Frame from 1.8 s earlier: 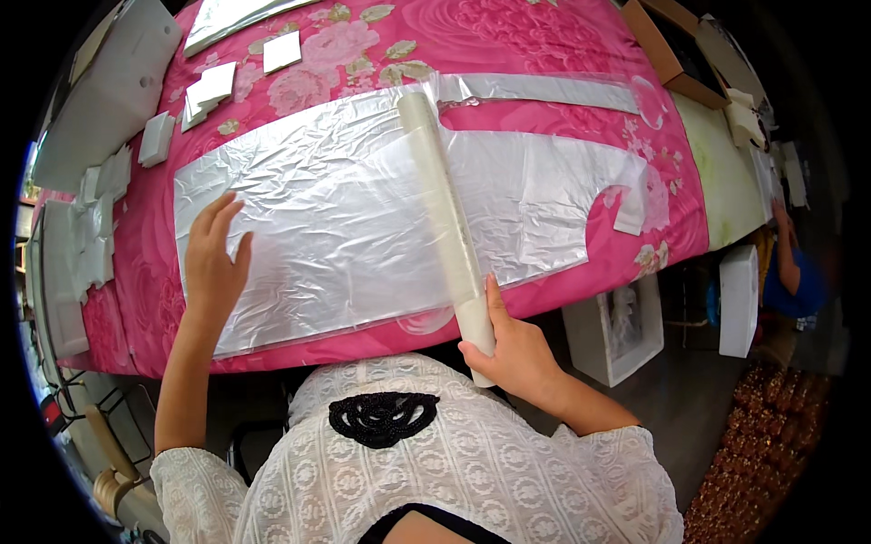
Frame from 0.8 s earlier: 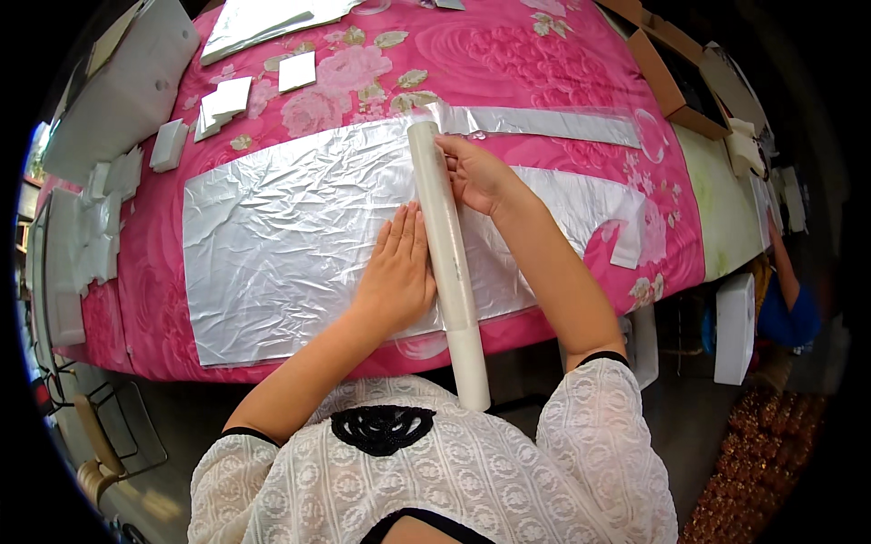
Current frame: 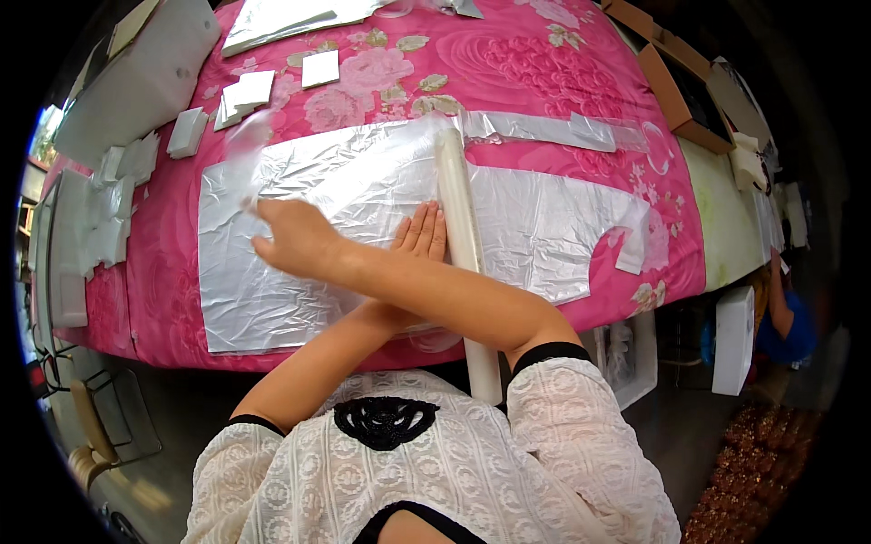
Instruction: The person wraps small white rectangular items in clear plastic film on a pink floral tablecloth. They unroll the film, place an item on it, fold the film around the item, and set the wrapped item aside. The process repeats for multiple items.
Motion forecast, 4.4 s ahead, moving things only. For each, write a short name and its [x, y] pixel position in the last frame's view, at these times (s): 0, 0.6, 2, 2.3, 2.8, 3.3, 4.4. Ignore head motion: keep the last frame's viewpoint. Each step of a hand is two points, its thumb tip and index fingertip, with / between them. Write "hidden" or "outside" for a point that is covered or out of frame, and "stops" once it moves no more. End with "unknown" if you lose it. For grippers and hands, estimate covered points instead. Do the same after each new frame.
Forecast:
white roller tube: [465, 254] [472, 267] [222, 296] [271, 263] [317, 233] [308, 245] [322, 293]
translucent plastic sheet: [347, 218] [339, 237] [214, 234] [275, 197] [334, 178] [315, 196] [338, 259]
left hand: [451, 270]/[438, 212] [396, 271]/[414, 236] [241, 411]/[271, 361] [287, 377]/[303, 324] [331, 340]/[316, 312] [323, 342]/[325, 324] [309, 365]/[295, 333]
right hand: [256, 245]/[251, 206] [486, 282]/[471, 245] [184, 248]/[192, 223] [230, 211]/[243, 185] [291, 227]/[305, 217] [302, 272]/[327, 274] [283, 375]/[260, 337]

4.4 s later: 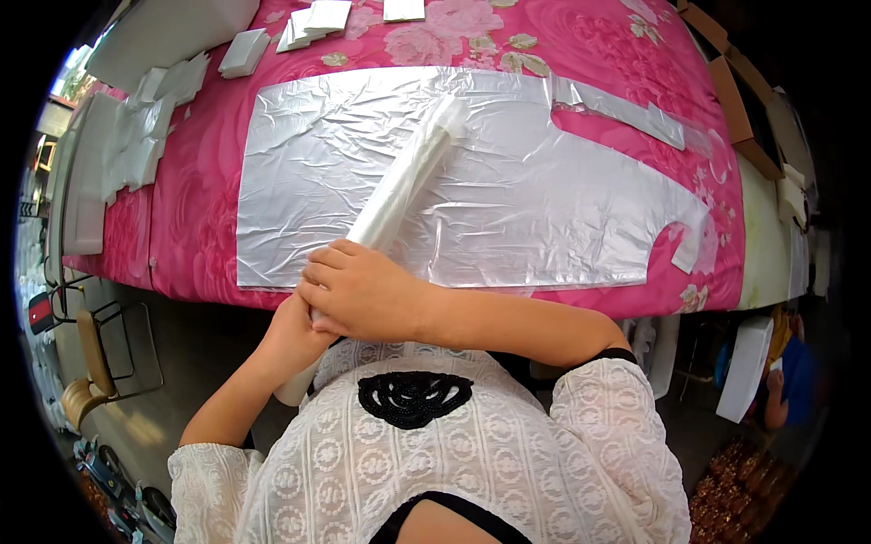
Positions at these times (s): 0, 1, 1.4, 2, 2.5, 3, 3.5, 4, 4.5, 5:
white roller tube: [373, 235] [362, 258] [357, 263] [377, 332] [459, 190] [464, 186] [487, 225] [475, 85] [474, 93] [474, 93]
translucent plastic sheet: [395, 201] [387, 217] [380, 221] [537, 154] [469, 165] [467, 160] [454, 182] [450, 192] [454, 201] [452, 170]
left hand: [350, 311]/[337, 275] [342, 337]/[332, 305] [333, 348]/[341, 316] [301, 382]/[322, 355] [424, 299]/[453, 250] [449, 333]/[470, 261] [465, 328]/[480, 271] [438, 316]/[456, 282] [436, 325]/[453, 241] [408, 181]/[403, 146]
right hand: [322, 319]/[302, 273] [468, 130]/[471, 111] [429, 130]/[436, 140] [603, 89]/[601, 95] [497, 84]/[499, 89] [492, 209]/[482, 170] [523, 246]/[508, 204] [495, 111]/[478, 81] [480, 244]/[466, 227] [473, 183]/[475, 199]

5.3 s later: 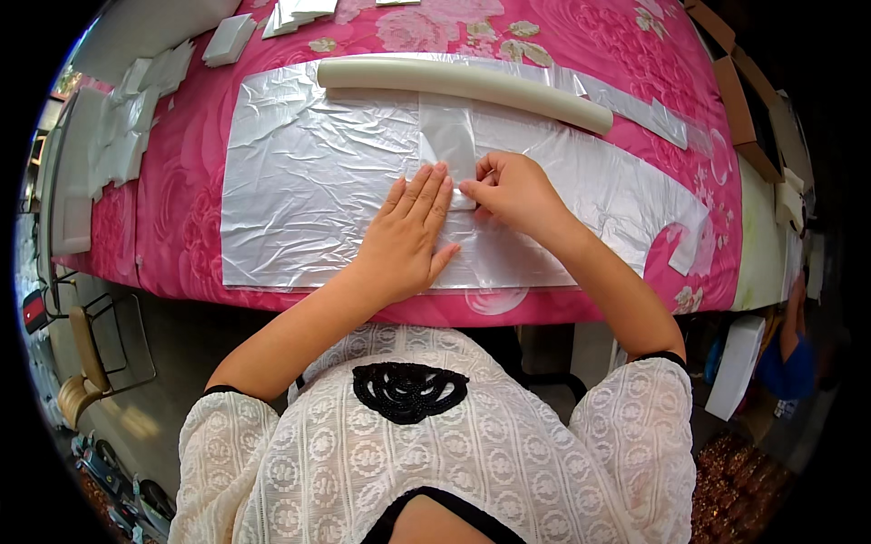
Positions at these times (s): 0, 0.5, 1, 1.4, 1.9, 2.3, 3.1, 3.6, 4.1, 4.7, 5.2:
translucent plastic sheet: [449, 159] [449, 160] [447, 203] [444, 205] [446, 217] [439, 234] [432, 199] [440, 197] [415, 184] [324, 214] outside
left hand: [452, 244]/[448, 180] [430, 207]/[447, 167] [420, 260]/[441, 216] [420, 252]/[439, 225] [431, 280]/[435, 274] [415, 274]/[433, 260] [403, 221]/[377, 163] [466, 260]/[429, 170] [372, 299]/[382, 292] [305, 297]/[297, 270] [321, 297]/[315, 266]
right hand: [466, 185]/[476, 182] [488, 174]/[461, 152] [479, 229]/[462, 216] [483, 238]/[479, 230] [484, 278]/[477, 269] [477, 273]/[467, 260] [450, 200]/[467, 221] [453, 221]/[475, 223] [385, 226]/[380, 166] [350, 198]/[351, 186] outside

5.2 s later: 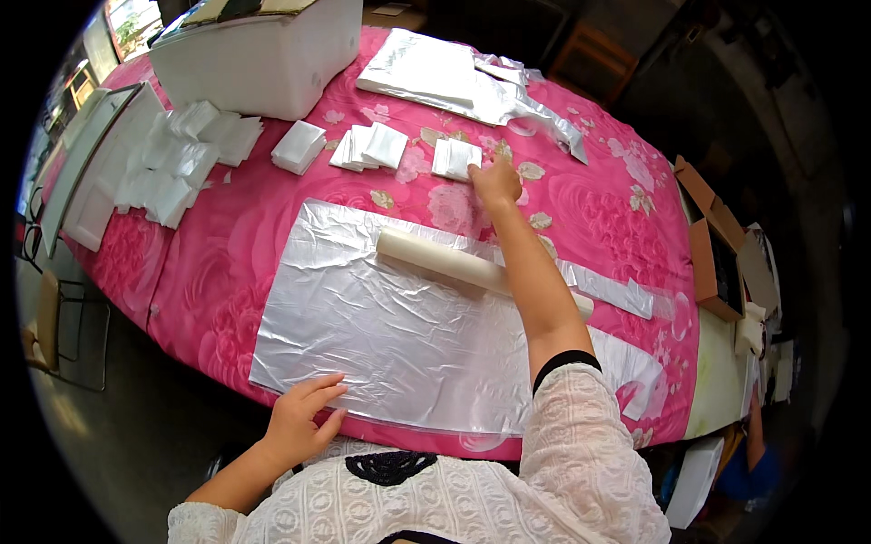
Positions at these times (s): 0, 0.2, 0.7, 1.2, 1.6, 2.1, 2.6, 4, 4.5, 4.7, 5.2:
white roller tube: [483, 273] [483, 273] [471, 347] [514, 372] [521, 368] [505, 368] [513, 373] [519, 375] [518, 383] [511, 376] [375, 355]
translucent plastic sheet: [442, 326] [442, 326] [442, 326] [534, 358] [556, 391] [411, 345] [459, 352] [438, 324] [443, 351] [442, 358] [381, 339]
left hand: [342, 415]/[344, 391] [342, 410]/[346, 385] [470, 398]/[487, 343] [516, 421]/[530, 373] [515, 398]/[516, 389] [324, 323]/[326, 320] [486, 378]/[513, 344] [498, 388]/[508, 343] [498, 407]/[511, 344] [480, 414]/[493, 347] [262, 361]/[254, 319]
right hand: [472, 168]/[494, 164] [471, 235]/[479, 212] [500, 398]/[505, 362] [640, 369]/[646, 363] [493, 440]/[506, 420] [491, 456]/[514, 449] [494, 459]/[513, 453] [292, 320]/[317, 275] [530, 386]/[538, 358] [509, 422]/[515, 384] [369, 387]/[353, 357]

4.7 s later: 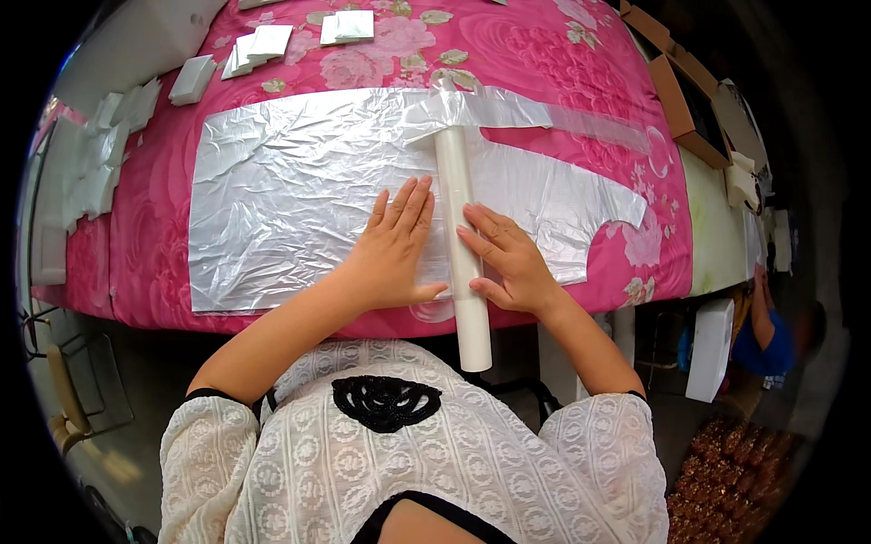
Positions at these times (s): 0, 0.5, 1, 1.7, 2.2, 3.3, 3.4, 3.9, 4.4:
white roller tube: [463, 228] [293, 240] [210, 252] [222, 226] [255, 210] [314, 261] [311, 271] [317, 273] [333, 325]
translucent plastic sheet: [333, 201] [275, 208] [203, 214] [215, 177] [256, 159] [335, 219] [331, 227] [338, 231] [425, 168]
left hand: [436, 280]/[427, 196] [190, 284]/[179, 248] [241, 345]/[210, 321] [255, 337]/[268, 293] [283, 321]/[295, 294] [294, 345]/[299, 334] [292, 353]/[294, 341] [294, 362]/[297, 344] [252, 386]/[261, 352]
right hand: [467, 280]/[461, 231] [282, 268]/[260, 241] [176, 273]/[160, 232] [187, 210]/[204, 183] [227, 196]/[241, 171] [428, 94]/[423, 95] [415, 109]/[410, 116] [402, 129]/[404, 136] [502, 87]/[500, 93]

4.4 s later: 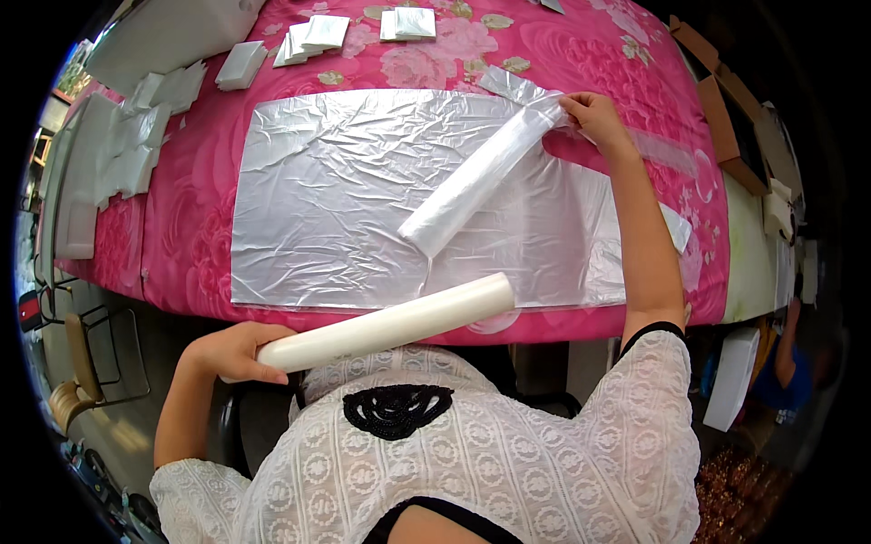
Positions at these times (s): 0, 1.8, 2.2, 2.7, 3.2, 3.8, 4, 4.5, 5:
white roller tube: [381, 329] [449, 164] [450, 152] stops
translucent plastic sheet: [479, 174] [430, 222] [429, 236] [431, 231] [434, 199] [435, 199] [437, 219] [427, 267] [425, 272]
left hand: [290, 384]/[301, 350] [418, 329]/[447, 298] [400, 347]/[427, 328] [400, 295]/[425, 260] [430, 282]/[430, 219] [412, 250]/[417, 236] [416, 274]/[419, 261] [406, 328]/[417, 311] [411, 331]/[419, 322]
right hand: [560, 99]/[558, 105] [457, 175]/[442, 142] [459, 228]/[429, 205] [457, 275]/[444, 255] [449, 227]/[454, 223] [466, 228]/[445, 200] [464, 242]/[447, 224] [454, 316]/[445, 303] [455, 329]/[446, 318]

